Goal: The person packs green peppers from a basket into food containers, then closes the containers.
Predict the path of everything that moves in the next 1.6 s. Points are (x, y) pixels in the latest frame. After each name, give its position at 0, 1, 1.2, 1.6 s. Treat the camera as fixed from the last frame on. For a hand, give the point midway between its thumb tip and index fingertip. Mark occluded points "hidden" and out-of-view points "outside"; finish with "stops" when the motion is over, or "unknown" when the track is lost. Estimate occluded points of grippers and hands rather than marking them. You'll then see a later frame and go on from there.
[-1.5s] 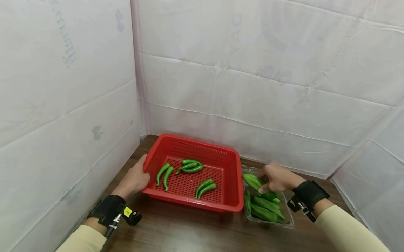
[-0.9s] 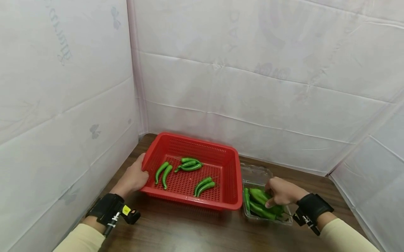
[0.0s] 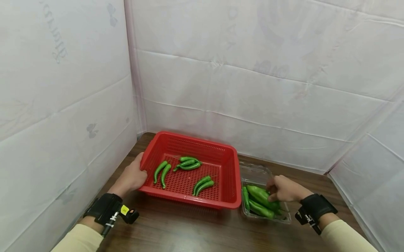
right hand: (261, 197) (259, 191) (254, 181) (224, 166)

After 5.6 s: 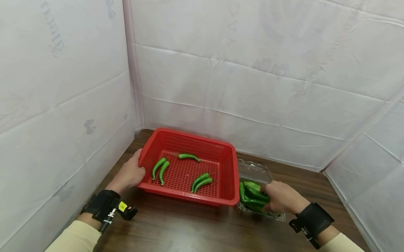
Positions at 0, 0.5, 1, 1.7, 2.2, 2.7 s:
right hand: (258, 207) (252, 205) (251, 206) (251, 207) (237, 183) (199, 177)

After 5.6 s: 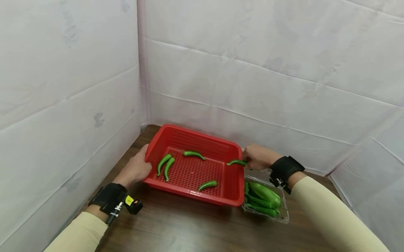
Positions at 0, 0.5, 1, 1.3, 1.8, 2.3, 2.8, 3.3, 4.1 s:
slim green pepper: (238, 162) (259, 169) (266, 182) (265, 184) (265, 184) (264, 184) (261, 184) (261, 184) hidden
right hand: (245, 167) (264, 177) (270, 190) (269, 192) (268, 191) (265, 189) (258, 186) (259, 184) (204, 155)

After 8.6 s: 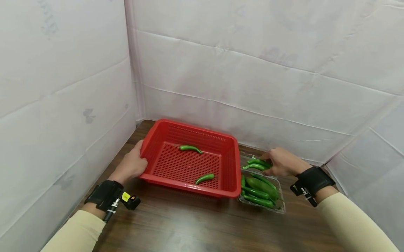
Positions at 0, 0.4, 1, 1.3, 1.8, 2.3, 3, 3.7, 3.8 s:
pair of curved green peppers: (258, 165) (260, 184) (255, 190) (255, 188) (255, 191) stops
right hand: (255, 170) (261, 189) (256, 196) (253, 189) (253, 191) (252, 193) (251, 191) (216, 163) (210, 163)

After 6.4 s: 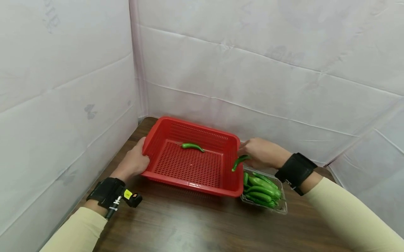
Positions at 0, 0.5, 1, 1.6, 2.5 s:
slim green pepper: (239, 161) (251, 183) (250, 182) (249, 181) (249, 185)
right hand: (233, 165) (247, 182) stops

